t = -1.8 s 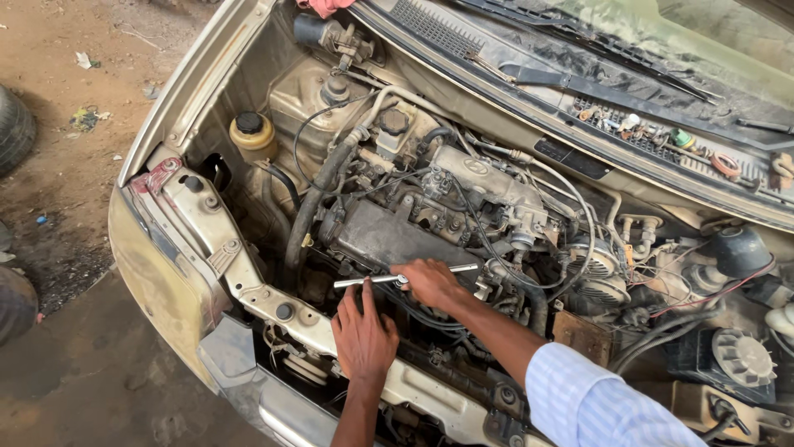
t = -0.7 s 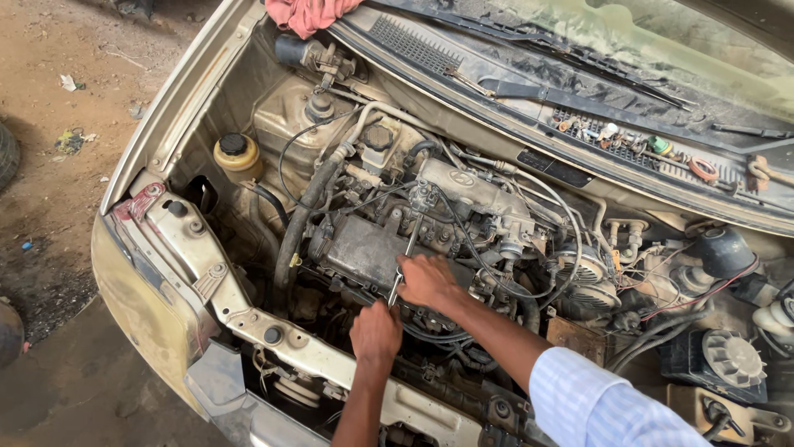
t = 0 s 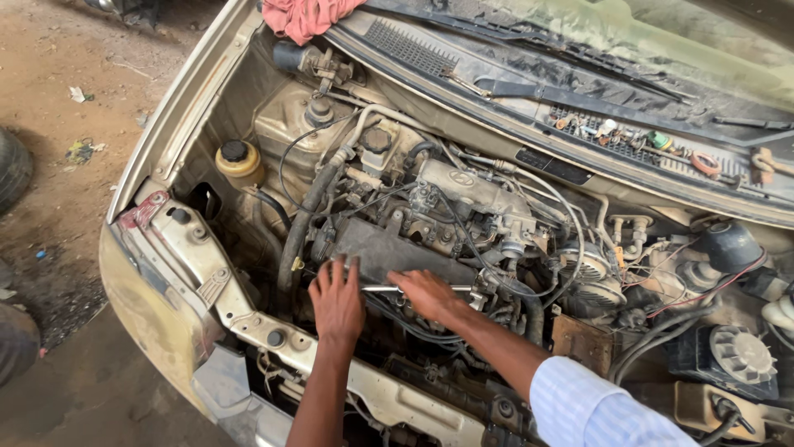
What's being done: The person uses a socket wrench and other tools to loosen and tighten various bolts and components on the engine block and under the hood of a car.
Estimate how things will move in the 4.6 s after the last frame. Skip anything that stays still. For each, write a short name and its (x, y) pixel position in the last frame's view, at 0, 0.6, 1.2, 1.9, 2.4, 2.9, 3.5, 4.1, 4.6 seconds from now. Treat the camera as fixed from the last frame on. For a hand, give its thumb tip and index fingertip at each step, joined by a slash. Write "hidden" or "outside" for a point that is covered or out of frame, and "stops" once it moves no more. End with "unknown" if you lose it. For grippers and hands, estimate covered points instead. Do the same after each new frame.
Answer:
left hand: (354, 296)/(351, 257) (364, 295)/(359, 286) (367, 305)/(356, 307) (406, 328)/(393, 328) (368, 294)/(358, 261) (358, 287)/(365, 287) (365, 293)/(372, 288) (384, 304)/(386, 305) (385, 308)/(386, 302)
right hand: (419, 296)/(386, 276) (413, 298)/(381, 281) (399, 297)/(380, 288) (391, 300)/(394, 292) (408, 300)/(400, 298) (412, 299)/(397, 302) (407, 306)/(397, 301) (404, 307)/(400, 309) (420, 301)/(404, 303)

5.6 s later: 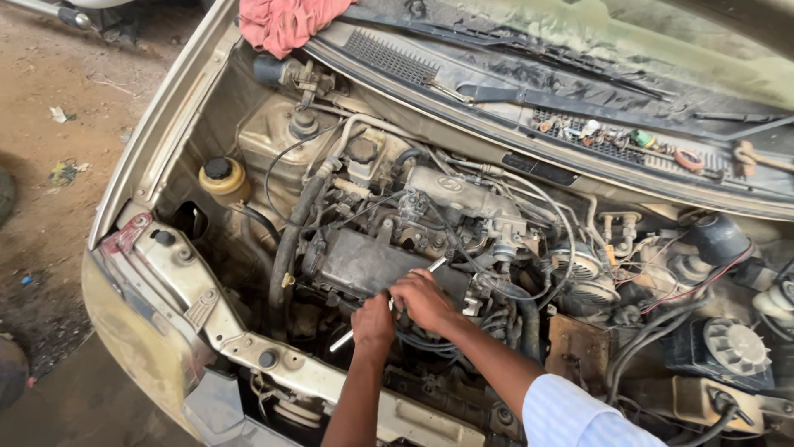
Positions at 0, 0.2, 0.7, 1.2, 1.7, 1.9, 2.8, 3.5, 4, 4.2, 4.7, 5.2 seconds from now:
right hand: (412, 302)/(406, 306) (410, 308)/(402, 309) (411, 305)/(399, 303) (411, 306)/(398, 305) (400, 300)/(399, 291) (400, 305)/(402, 298) (403, 307)/(406, 299) (410, 296)/(399, 284) (406, 306)/(397, 287) (409, 308)/(400, 289) (405, 308)/(396, 284) (410, 308)/(396, 281)

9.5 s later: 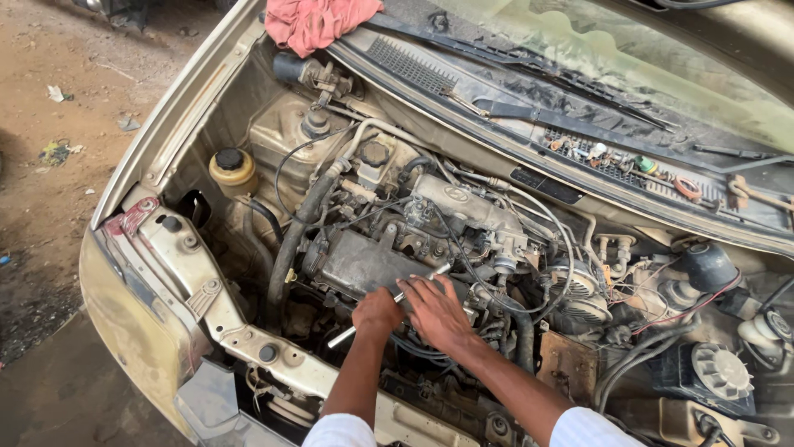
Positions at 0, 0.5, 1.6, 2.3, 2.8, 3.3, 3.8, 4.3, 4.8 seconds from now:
chrome T-handle socket wrench: (392, 303) (396, 305) (404, 312) (403, 277) (357, 256) (342, 256) (326, 258) stops
left hand: (400, 314)/(387, 304) (403, 319)/(389, 302) (309, 304)/(303, 306) (296, 296)/(291, 300) (298, 302)/(295, 309) (300, 301)/(295, 302) stops
right hand: (415, 317)/(402, 280) (412, 322)/(403, 291) (395, 322)/(399, 311) (393, 282)/(404, 275) (345, 262)/(358, 259) (329, 263)/(338, 255) (314, 267)/(317, 257) (316, 268)/(312, 257) (324, 276)/(313, 269)

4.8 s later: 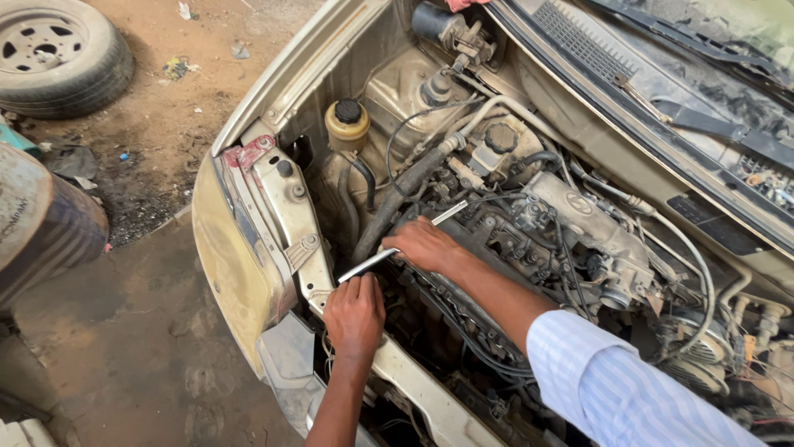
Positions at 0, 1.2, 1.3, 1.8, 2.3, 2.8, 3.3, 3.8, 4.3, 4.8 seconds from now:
chrome T-handle socket wrench: (403, 242) (407, 247) (405, 249) (404, 252) (405, 258) (408, 267) (405, 243) (427, 245) (420, 232) (401, 237)
right hand: (398, 258)/(389, 248) (401, 259)/(387, 254) (395, 262)/(388, 253) (391, 259)/(390, 249) (393, 265)/(396, 252) (398, 275)/(395, 267) (396, 257)/(386, 252) (433, 255)/(416, 236) (408, 239)/(417, 235) (394, 250)/(394, 236)

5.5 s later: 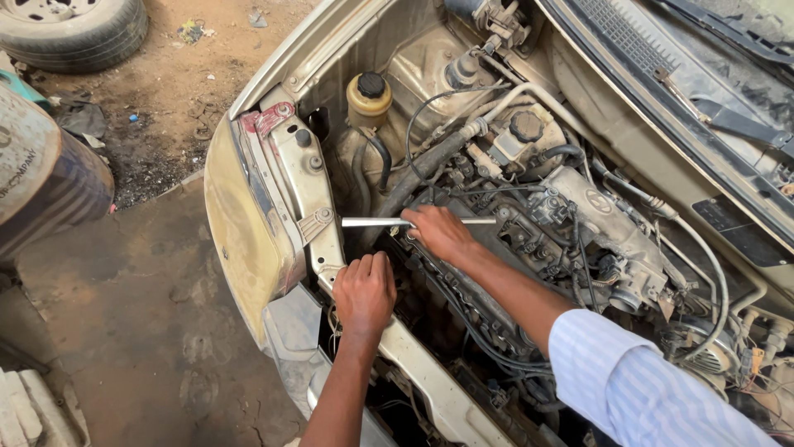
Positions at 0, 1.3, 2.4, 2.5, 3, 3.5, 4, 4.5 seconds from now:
right hand: (410, 236)/(407, 220) (415, 242)/(401, 241) (415, 236)/(407, 241) (413, 241)/(409, 243) (413, 237)/(410, 240) (415, 239)/(408, 243) (419, 244)/(407, 240) (419, 249)/(411, 240)

